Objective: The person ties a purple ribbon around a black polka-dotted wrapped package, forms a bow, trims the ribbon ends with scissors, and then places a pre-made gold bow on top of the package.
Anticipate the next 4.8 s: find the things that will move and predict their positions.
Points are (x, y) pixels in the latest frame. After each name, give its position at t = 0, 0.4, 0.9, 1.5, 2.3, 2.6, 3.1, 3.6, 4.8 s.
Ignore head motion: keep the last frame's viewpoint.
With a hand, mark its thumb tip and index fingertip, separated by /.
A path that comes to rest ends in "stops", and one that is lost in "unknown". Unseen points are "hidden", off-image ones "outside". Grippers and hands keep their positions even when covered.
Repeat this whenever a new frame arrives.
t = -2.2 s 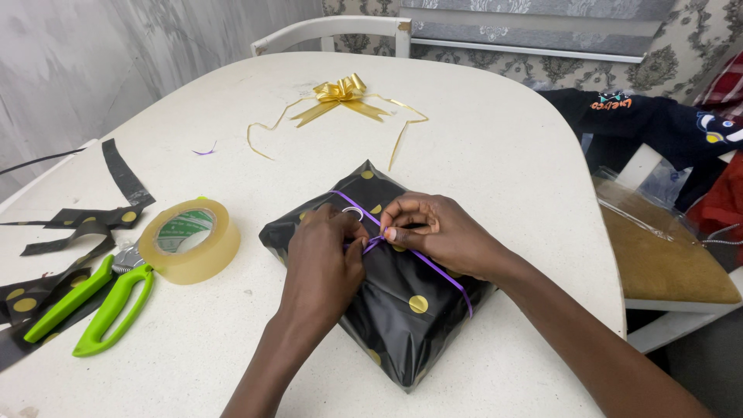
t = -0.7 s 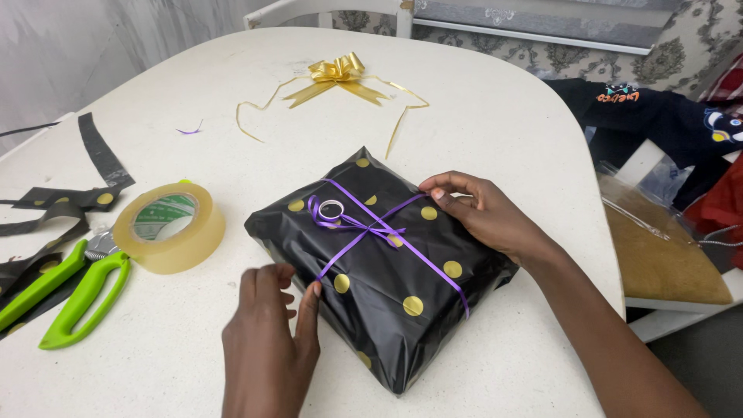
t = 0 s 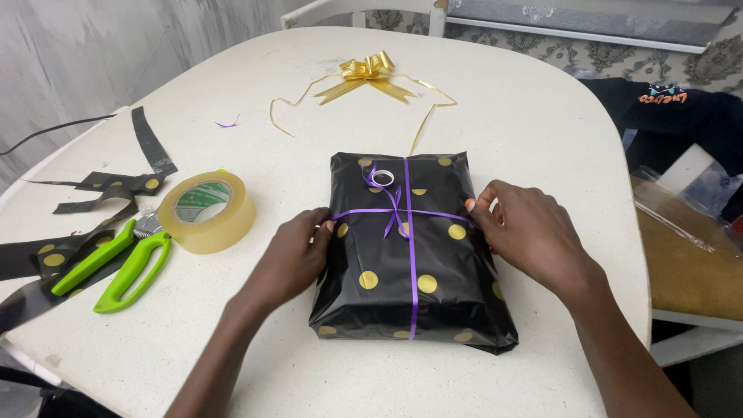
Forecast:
green-handled scissors: (122, 258) (122, 258) (122, 258) (122, 258) (122, 258) (122, 258) (122, 258) (122, 258) (145, 234)
thin purple ribbon: (403, 211) (407, 216) (408, 211) (410, 206) (422, 209) (412, 211) stops
small white spool with purple ribbon: (382, 178) (382, 178) (382, 178) (393, 174) (397, 148) (385, 153) (400, 148) (397, 162) (392, 166)
left hand: (331, 220)/(331, 216) (336, 212)/(335, 246) (357, 222)/(368, 215) (349, 156)/(354, 155) (330, 175)/(323, 173) (378, 182)/(381, 176) (400, 191)/(400, 188) (368, 181)/(361, 171) (179, 243)/(147, 269)
right hand: (470, 206)/(488, 219) (464, 210)/(481, 206) (444, 224)/(446, 214) (381, 184)/(379, 168) (394, 153)/(388, 145) (388, 161)/(382, 160) (408, 143)/(394, 149) (392, 161)/(380, 161) (387, 167)/(377, 166)

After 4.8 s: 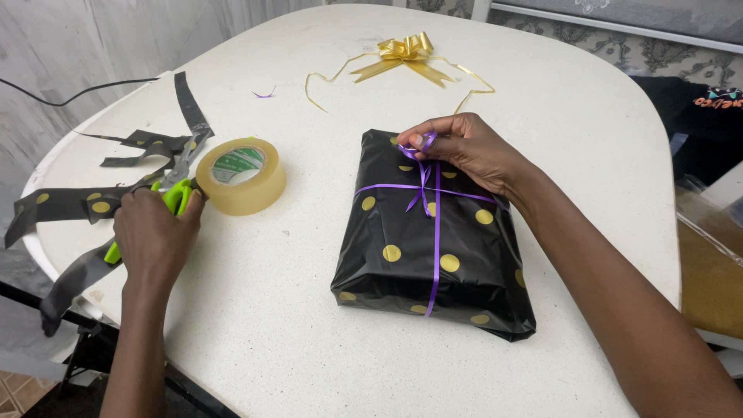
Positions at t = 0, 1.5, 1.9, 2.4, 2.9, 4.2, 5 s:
green-handled scissors: (171, 192) (352, 204) (362, 219) (369, 215) (365, 212) (381, 209) (327, 150)
small white spool with purple ribbon: (416, 144) (421, 128) (421, 121) (427, 112) (427, 112) (426, 113) (452, 103)
left hand: (202, 205)/(171, 226) (365, 273)/(311, 230) (382, 284)/(318, 225) (388, 280)/(333, 224) (391, 270)/(327, 219) (414, 274)/(346, 221) (358, 167)/(307, 155)
right hand: (411, 145)/(401, 144) (419, 129)/(406, 125) (418, 123)/(408, 117) (429, 117)/(418, 114) (432, 116)/(419, 113) (426, 118)/(414, 110) (452, 104)/(441, 99)

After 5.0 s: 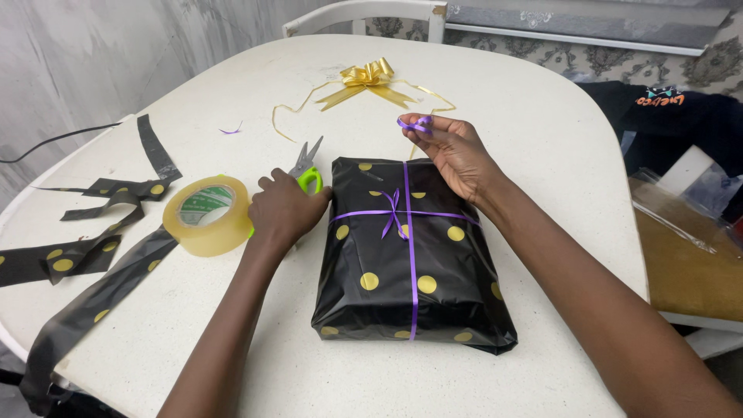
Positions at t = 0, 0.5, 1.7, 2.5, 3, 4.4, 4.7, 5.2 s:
left hand: (332, 191)/(280, 184) (333, 189)/(286, 178) (374, 170)/(387, 169) (411, 164)/(402, 155) (381, 152)/(392, 151) (418, 343)/(349, 268) (411, 341)/(352, 267) (401, 345)/(354, 267)
right hand: (415, 125)/(405, 121) (407, 132)/(398, 127) (404, 135)/(399, 128) (409, 132)/(404, 127) (407, 132)/(403, 127) (403, 138)/(400, 131) stops

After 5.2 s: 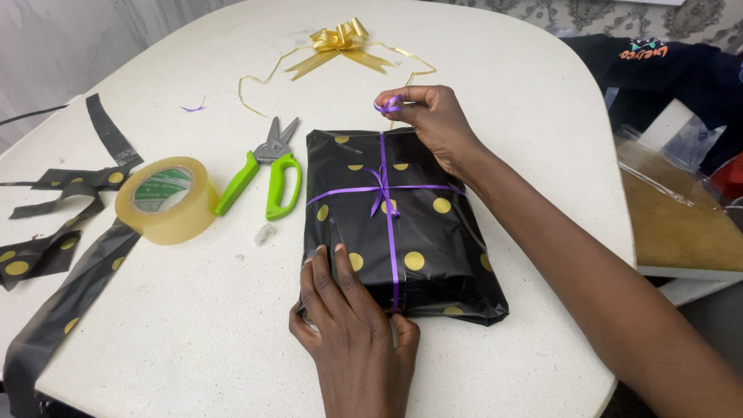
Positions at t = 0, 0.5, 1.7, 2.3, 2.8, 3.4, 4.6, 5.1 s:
black polka-dotted wrapped package: (397, 226) (397, 226) (397, 226) (397, 226) (400, 222) (404, 222) (408, 188) (407, 209)
thin purple ribbon: (384, 188) (384, 188) (384, 188) (384, 188) (384, 188) (388, 175) (394, 155) (385, 168)
small white spool with purple ribbon: (388, 106) (377, 99) (287, 130) (237, 150) (194, 166) stops
left hand: (389, 323)/(336, 247) (408, 193)/(381, 149) (299, 127)/(301, 117) (257, 166)/(260, 157) (333, 156)/(320, 179) (332, 147)/(327, 185) (335, 140)/(325, 137) (340, 160)/(342, 180)
right hand: (380, 109)/(377, 101) (372, 112)/(366, 104) (356, 176)/(335, 124) (343, 177)/(334, 160) (435, 133)/(471, 133) (448, 141)/(467, 177) (472, 118)/(469, 112) (460, 144)/(448, 151)

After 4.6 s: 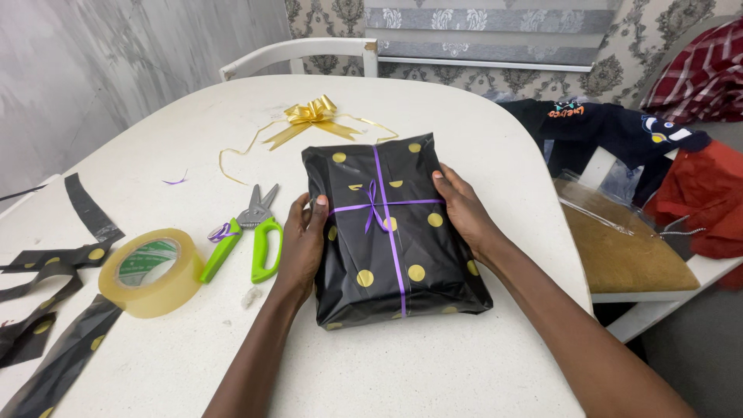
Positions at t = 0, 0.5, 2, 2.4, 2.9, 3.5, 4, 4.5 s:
black polka-dotted wrapped package: (390, 230) (390, 249) (371, 275) stops
gold bow: (311, 116) (311, 116) (318, 84) (330, 92) (341, 156) (327, 154) (312, 160) (335, 167)
thin purple ribbon: (380, 204) (371, 216) (345, 228) stops
left hand: (322, 196)/(310, 194) (325, 213)/(326, 231) (342, 187)/(313, 168) (305, 176)/(279, 159) (287, 170)/(294, 170) (303, 175)/(316, 168) (283, 165)/(297, 163) (302, 178)/(323, 184)
right hand: (434, 171)/(431, 166) (427, 193)/(418, 199) (332, 92)/(340, 87) (363, 106)/(365, 97) (381, 175)/(376, 148) (358, 182)/(351, 149) (397, 136)/(365, 139) (374, 168)/(362, 177)

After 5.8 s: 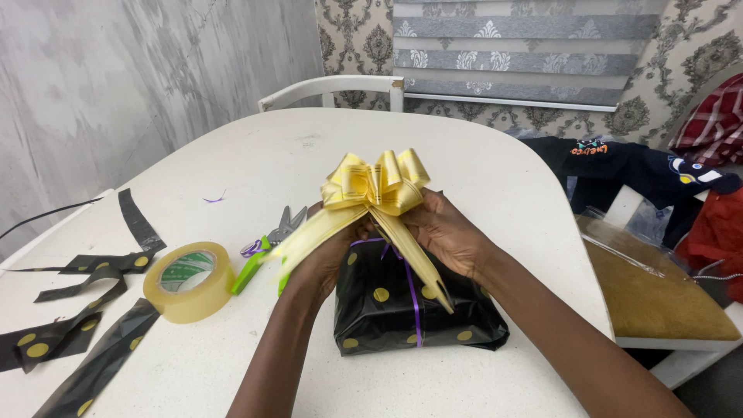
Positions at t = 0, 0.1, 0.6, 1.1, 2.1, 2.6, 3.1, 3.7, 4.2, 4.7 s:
gold bow: (375, 188) (382, 192) (375, 181) (406, 166) (495, 189) (402, 208) (399, 224) stops
left hand: (367, 204)/(372, 206) (370, 209)/(371, 201) (351, 195)/(349, 192) (357, 186)/(362, 186) (339, 210)/(345, 216) (331, 229)/(328, 231) (332, 239)/(330, 239) (331, 250)/(317, 259) (324, 256)/(317, 262) (310, 251)/(310, 254)
right hand: (396, 214)/(385, 198) (398, 210)/(391, 193) (409, 198)/(399, 199) (469, 159)/(460, 164) (617, 162)/(602, 168) (472, 213)/(474, 215) (469, 221)/(473, 222) (462, 237)/(464, 239) (464, 238)/(466, 243) (469, 240)/(471, 245)

